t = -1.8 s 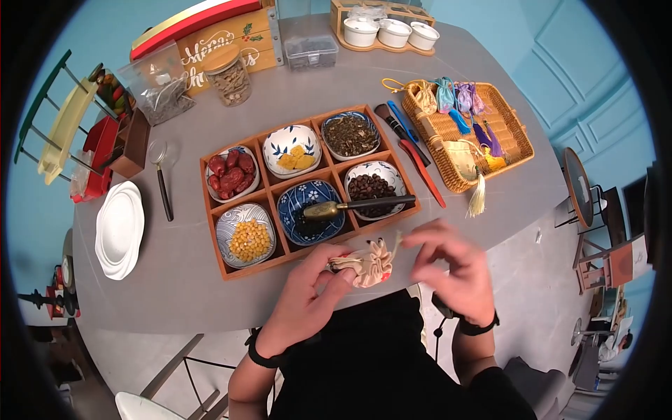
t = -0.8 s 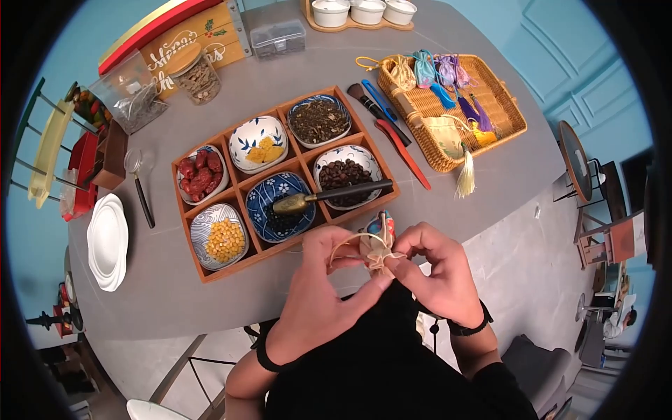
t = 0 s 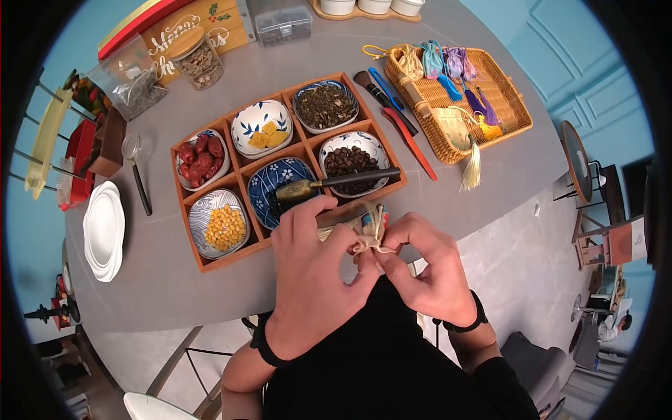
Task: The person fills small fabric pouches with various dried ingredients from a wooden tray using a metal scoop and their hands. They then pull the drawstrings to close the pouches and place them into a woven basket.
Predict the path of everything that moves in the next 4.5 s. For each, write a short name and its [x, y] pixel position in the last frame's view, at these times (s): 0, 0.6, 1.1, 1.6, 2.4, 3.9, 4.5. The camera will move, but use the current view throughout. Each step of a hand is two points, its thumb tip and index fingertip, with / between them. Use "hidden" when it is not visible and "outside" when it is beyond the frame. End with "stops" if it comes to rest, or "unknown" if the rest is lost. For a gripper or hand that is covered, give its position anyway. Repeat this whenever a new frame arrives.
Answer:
beige printed drawstring pouch: [371, 233] [366, 239] [368, 235] [363, 235] [360, 240] [278, 258] [271, 256]
bunch of yellow dried slices: hidden [365, 243] hidden hidden [363, 253] [309, 254] [284, 252]
left hand: [358, 255]/[353, 244] [351, 252]/[339, 246] [358, 250]/[359, 231] [351, 242]/[343, 237] [344, 265]/[328, 272] [254, 257]/[268, 247] [249, 259]/[266, 233]
right hand: [389, 252]/[392, 246] [391, 244]/[393, 223] [392, 253]/[396, 247] [388, 266]/[395, 256] [397, 259]/[395, 245] [302, 275]/[289, 249] [287, 267]/[276, 249]

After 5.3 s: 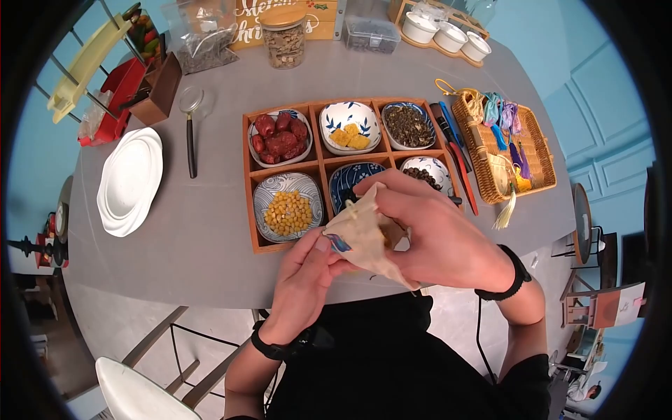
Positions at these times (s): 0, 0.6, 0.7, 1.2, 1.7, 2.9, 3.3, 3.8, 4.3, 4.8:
beige printed drawstring pouch: [359, 237] [326, 192] [316, 190] [312, 200] [336, 200] [308, 191] [422, 200] [567, 218] [573, 188] [536, 143]
bunch of yellow dried slices: [386, 235] [373, 133] [384, 92] [344, 129] stops
small clump of yellow dried slices: hidden [352, 197] [334, 205] [315, 214] hidden [355, 128] hidden hidden hidden hidden
left hand: [320, 237]/[347, 226] [289, 207]/[312, 191] [274, 208]/[299, 191] [262, 207]/[285, 189] [291, 205]/[311, 190] [264, 207]/[287, 187] [377, 211]/[383, 195] [393, 237]/[397, 221] [219, 195]/[229, 186] [212, 191]/[221, 181]
right hand: [380, 244]/[371, 220] [382, 152]/[371, 127] [385, 104]/[380, 91] [364, 103]/[364, 91] [362, 213]/[355, 193] [368, 128]/[373, 108] [430, 220]/[422, 171] [580, 210]/[578, 201] [580, 177]/[575, 178] [544, 135]/[536, 132]

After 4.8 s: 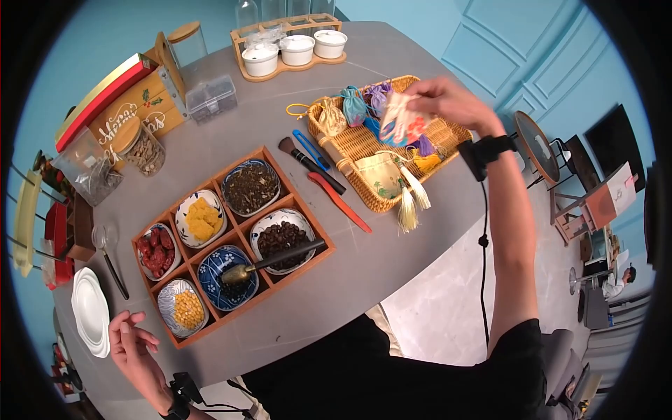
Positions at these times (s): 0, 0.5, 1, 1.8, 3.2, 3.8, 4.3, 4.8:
beige printed drawstring pouch: [402, 121] [384, 177] [383, 169] stops
pink and purple drawstring pouch: [394, 99] [394, 99] [395, 100] [481, 176] [338, 313] [340, 285] [352, 289] [355, 279]
left hand: [121, 322]/[126, 310] [128, 315]/[133, 305] [139, 312]/[146, 306] [213, 336]/[216, 323] [321, 321]/[316, 296] [343, 302]/[329, 298] [340, 299]/[329, 303] [356, 288]/[348, 294]
right hand: [408, 105]/[400, 107] [379, 166]/[375, 151] [392, 97]/[394, 97] [478, 179]/[467, 164] [364, 321]/[362, 320] [355, 305]/[357, 306] [372, 291]/[380, 289] [365, 296]/[367, 288]

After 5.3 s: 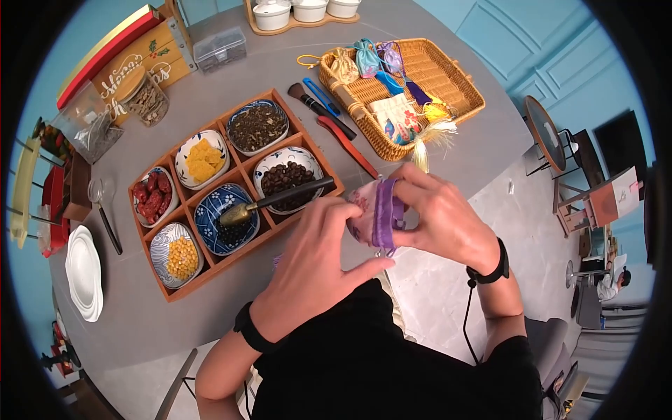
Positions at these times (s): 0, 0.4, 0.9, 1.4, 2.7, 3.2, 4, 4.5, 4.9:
pink and purple drawstring pouch: [375, 213] [368, 225] [362, 226] [354, 232] [235, 276] [190, 177] [226, 109] [225, 114] [228, 109]
brass scoop with black handle: [269, 201] [269, 201] [269, 201] [269, 201] [265, 202] [306, 118] [254, 104] [259, 103] [267, 104]
left hand: [377, 256]/[356, 217] [374, 254]/[364, 193] [368, 252]/[355, 204] [361, 261]/[351, 211] [248, 304]/[223, 247] [191, 214]/[196, 186] [209, 135]/[202, 132] [199, 137]/[196, 133] [201, 131]/[200, 129]
right hand: [385, 233]/[391, 202] [383, 236]/[382, 205] [385, 232]/[379, 203] [378, 240]/[376, 210] [299, 203]/[290, 183] [355, 117]/[359, 108] [296, 107]/[301, 115] [283, 103]/[301, 121] [282, 102]/[293, 111]

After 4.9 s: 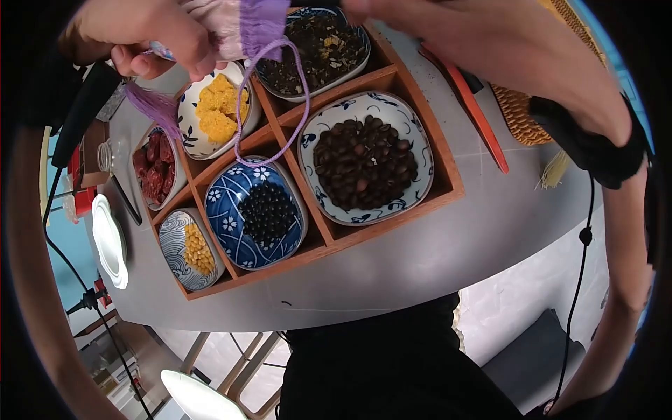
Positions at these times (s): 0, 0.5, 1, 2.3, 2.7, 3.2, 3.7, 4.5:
pink and purple drawstring pouch: [239, 25] [262, 32] [268, 43] [289, 36] [271, 37] [246, 30] [238, 37] [235, 28]
brass scoop with black handle: [325, 4] [343, 11] [353, 19] [361, 3] [355, 3] outside [380, 14] [308, 1]
left hand: [186, 75]/[191, 70] [235, 76]/[188, 62] [234, 82]/[196, 76] [284, 98]/[229, 89] [251, 105]/[224, 88] [192, 67]/[199, 36] [195, 74]/[208, 40] [203, 75]/[229, 45]
right hand: outside/[384, 23] [412, 3]/[449, 39] [431, 19]/[456, 53] outside/[388, 30] outside/[452, 26] [415, 5]/[426, 29] [460, 45]/[478, 73] [357, 34]/[383, 22]

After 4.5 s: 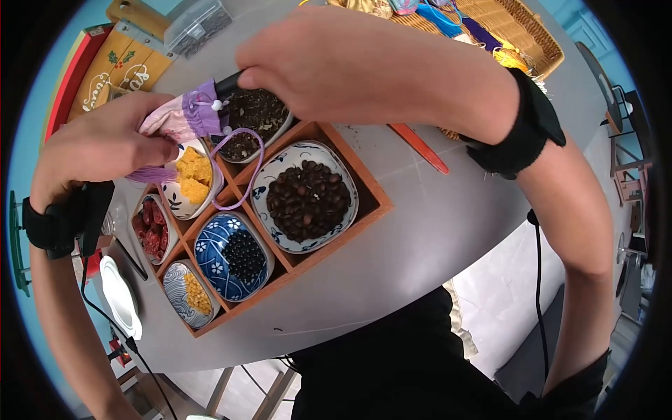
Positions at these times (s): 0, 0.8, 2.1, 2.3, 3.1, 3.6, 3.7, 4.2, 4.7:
pink and purple drawstring pouch: [185, 115] [190, 117] [186, 133] [189, 129] [196, 128] [191, 132] [191, 136] [198, 128] [194, 130]
brass scoop with black handle: [227, 86] [242, 86] [235, 103] [234, 102] [241, 105] [216, 111] [225, 119] [238, 104] [238, 107]
left hand: [170, 160]/[185, 127] [163, 156]/[169, 133] [166, 173]/[173, 128] [169, 180]/[177, 134] [171, 172]/[179, 131] [170, 181]/[182, 128] [171, 186]/[173, 131] [172, 170]/[169, 117] [169, 166]/[169, 124]
right hand: [271, 100]/[293, 79] [314, 78]/[328, 87] [304, 72]/[309, 79] [285, 98]/[288, 93] [285, 102]/[286, 90] [244, 121]/[252, 104] [248, 113]/[268, 98] [302, 89]/[307, 85] [305, 104]/[300, 85]

